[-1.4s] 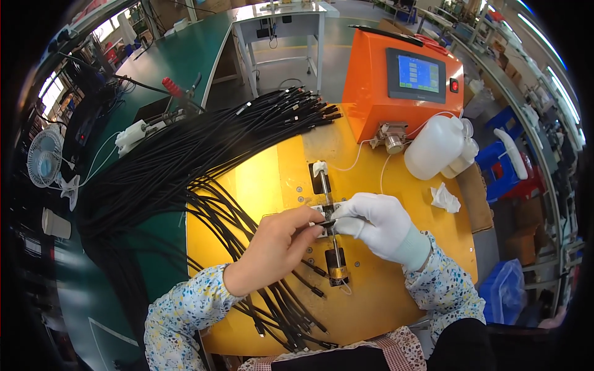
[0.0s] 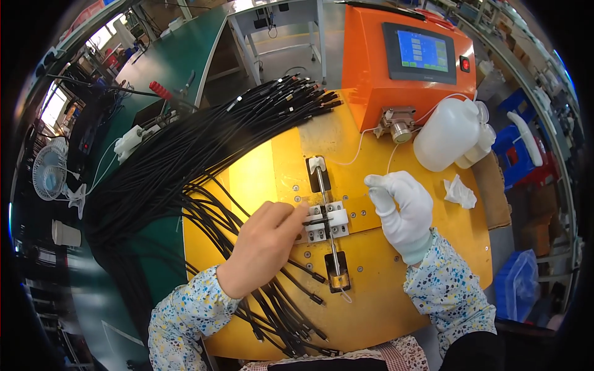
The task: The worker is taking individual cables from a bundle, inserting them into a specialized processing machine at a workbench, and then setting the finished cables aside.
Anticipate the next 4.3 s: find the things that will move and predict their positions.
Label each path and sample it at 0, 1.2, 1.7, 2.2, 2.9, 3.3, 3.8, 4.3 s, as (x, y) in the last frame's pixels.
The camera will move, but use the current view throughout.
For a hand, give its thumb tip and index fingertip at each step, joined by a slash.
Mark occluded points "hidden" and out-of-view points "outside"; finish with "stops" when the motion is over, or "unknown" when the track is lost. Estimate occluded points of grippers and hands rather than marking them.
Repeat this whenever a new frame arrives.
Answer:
crumpled white tissue: (459, 192) (350, 229) (363, 213) (452, 187) stops
left hand: (296, 233)/(308, 212) (317, 330)/(301, 312) (324, 335)/(305, 316) (322, 334)/(303, 316) (317, 316)/(303, 300) (343, 199)/(360, 176) (272, 100)/(267, 91) (239, 105)/(233, 105)
right hand: (371, 192)/(372, 183) (350, 229)/(347, 228) (347, 215)/(356, 219) (389, 269)/(393, 266) (370, 260)/(369, 253) (416, 143)/(295, 99) (406, 214)/(409, 165) (401, 198)/(403, 182)

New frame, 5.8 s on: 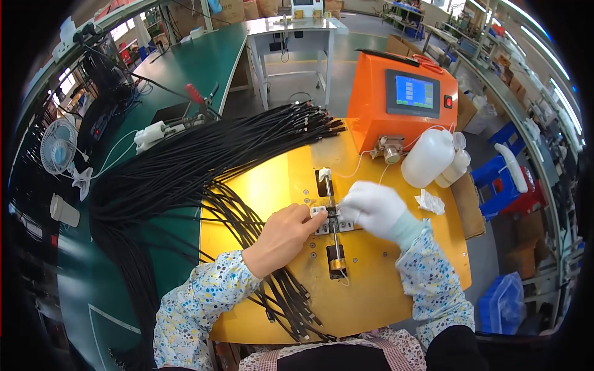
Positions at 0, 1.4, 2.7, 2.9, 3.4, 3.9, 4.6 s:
black cable: hidden (316, 180) (321, 217) (318, 218) hidden hidden hidden
black cable: hidden hidden (295, 139) (278, 173) (329, 212) (328, 214) (326, 217)
left hand: (305, 229)/(323, 216) (297, 244)/(305, 237) (303, 231)/(318, 217) (303, 225)/(315, 207) (314, 243)/(323, 226) (311, 230)/(321, 214) (306, 238)/(319, 213)
right hand: (348, 213)/(351, 210) (342, 185)/(342, 182) (307, 139)/(309, 135) (334, 168)/(325, 161) (346, 217)/(344, 210) (344, 219)/(343, 213) (294, 138)/(294, 138)

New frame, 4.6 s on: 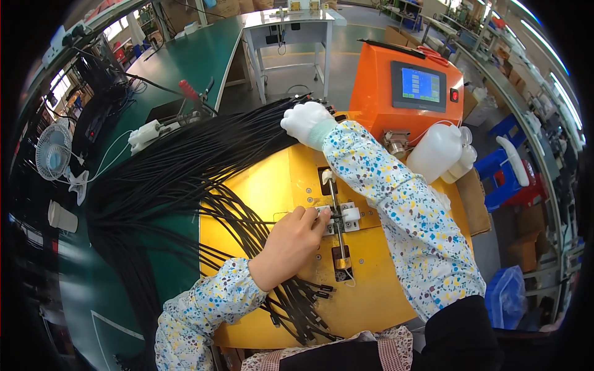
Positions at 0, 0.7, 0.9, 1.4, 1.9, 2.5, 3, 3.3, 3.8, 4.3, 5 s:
black cable: (331, 215) (316, 220) hidden hidden hidden hidden hidden hidden hidden hidden hidden
black cable: hidden (292, 180) (334, 214) (331, 215) (332, 215) (320, 217) hidden hidden hidden hidden hidden
black cable: hidden hidden hidden hidden hidden (285, 176) (333, 215) (333, 216) (329, 215) (332, 215) hidden
black cable: hidden hidden hidden hidden hidden hidden hidden hidden hidden (299, 141) (300, 206)
left hand: (311, 237)/(324, 211) (304, 230)/(309, 225) (309, 237)/(328, 220) (306, 231)/(322, 215) (309, 231)/(325, 215) (303, 227)/(308, 218) (326, 223)/(326, 215) (323, 224)/(324, 217) (309, 233)/(320, 212) (313, 232)/(320, 213) (295, 244)/(304, 237)
right hand: (296, 131)/(296, 131) (353, 175)/(354, 170) (352, 216)/(352, 212) (324, 148)/(318, 132) (307, 125)/(306, 125) (342, 167)/(344, 160) (348, 218)/(346, 214) (347, 218)/(346, 211) (317, 163)/(323, 159) (317, 141)/(316, 138) (349, 204)/(350, 196)

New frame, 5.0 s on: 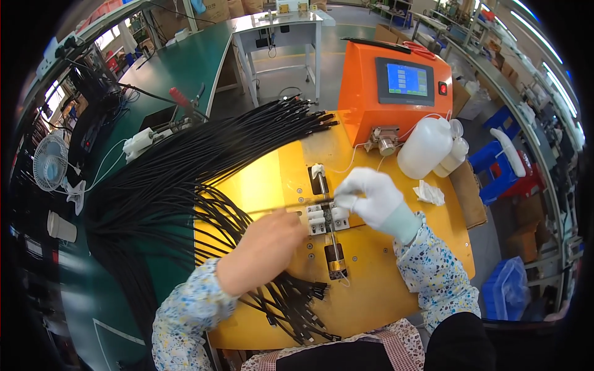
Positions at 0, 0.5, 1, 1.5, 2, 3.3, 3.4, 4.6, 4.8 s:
black cable: (292, 206) (325, 214) (328, 214) (314, 216) hidden hidden hidden hidden hidden
black cable: hidden hidden hidden (292, 153) (326, 226) (326, 222) (325, 218) (327, 213) (318, 215)
black cable: hidden hidden hidden hidden hidden hidden hidden (301, 134) (273, 171)
left hand: (289, 244)/(298, 237) (300, 231)/(316, 215) (304, 230)/(320, 215) (300, 220)/(303, 212) (318, 232)/(323, 216) (322, 231)/(325, 222) (321, 228)/(324, 219) (305, 229)/(320, 212) (303, 225)/(313, 206)
right hand: (341, 202)/(342, 194) (330, 167)/(330, 160) (305, 127)/(301, 123) (356, 145)/(349, 137) (333, 236)/(330, 223) (331, 229)/(332, 220) (334, 225)/(333, 217) (323, 133)/(321, 130) (332, 167)/(334, 159)

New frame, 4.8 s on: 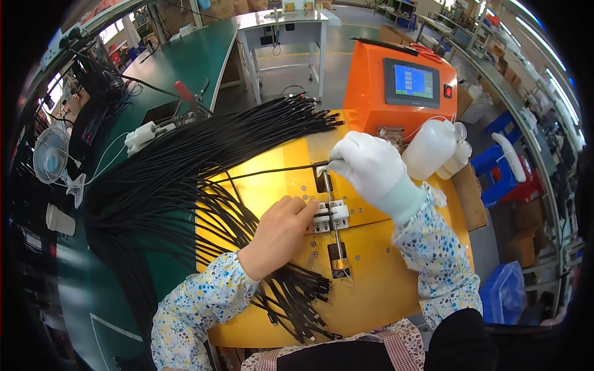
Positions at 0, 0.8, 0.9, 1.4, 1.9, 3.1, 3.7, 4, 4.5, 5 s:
black cable: (278, 170) (328, 212) (330, 212) (329, 210) (330, 214) hidden hidden hidden hidden hidden
black cable: hidden hidden hidden hidden hidden (330, 213) (326, 212) (329, 213) (329, 213) (317, 215)
left hand: (306, 224)/(317, 206) (320, 216)/(323, 208) (321, 218)/(324, 212) (307, 228)/(322, 212) (307, 232)/(322, 214) (316, 229)/(324, 216) (316, 218)/(320, 211) (308, 228)/(320, 212) (310, 230)/(321, 211) (303, 220)/(311, 204)
right hand: (337, 167)/(340, 160) (345, 213)/(344, 208) (345, 213)/(345, 208) (348, 212)/(349, 208) (304, 127)/(304, 124) (341, 221)/(343, 212) (341, 215)/(341, 210) (344, 185)/(348, 183) (316, 128)/(316, 127) (366, 157)/(361, 149)

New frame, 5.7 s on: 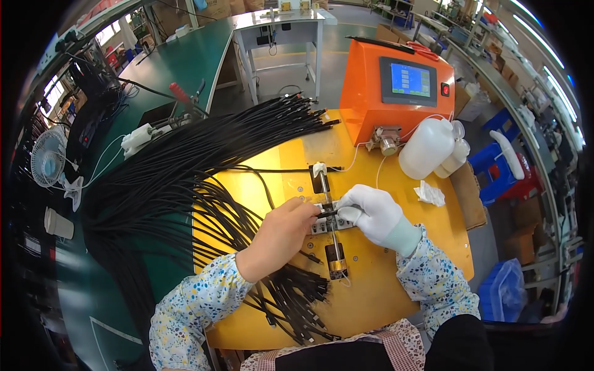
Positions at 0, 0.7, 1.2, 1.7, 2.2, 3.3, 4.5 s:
black cable: (324, 214) (265, 187) (260, 187) (260, 214) hidden hidden hidden
black cable: (283, 171) (284, 169) (285, 168) (294, 213) (324, 214) (312, 216) hidden
black cable: hidden hidden hidden hidden hidden (299, 135) (327, 214)
left hand: (310, 221)/(317, 213) (304, 229)/(318, 213) (303, 226)/(313, 210) (299, 273)/(311, 263) (302, 230)/(320, 210) (299, 218)/(305, 208) (304, 230)/(320, 211)
right hand: (341, 215)/(343, 209) (303, 133)/(304, 132) (356, 170)/(354, 164) (344, 213)/(344, 206) (345, 197)/(344, 194) (331, 138)/(320, 128) (298, 129)/(295, 126)

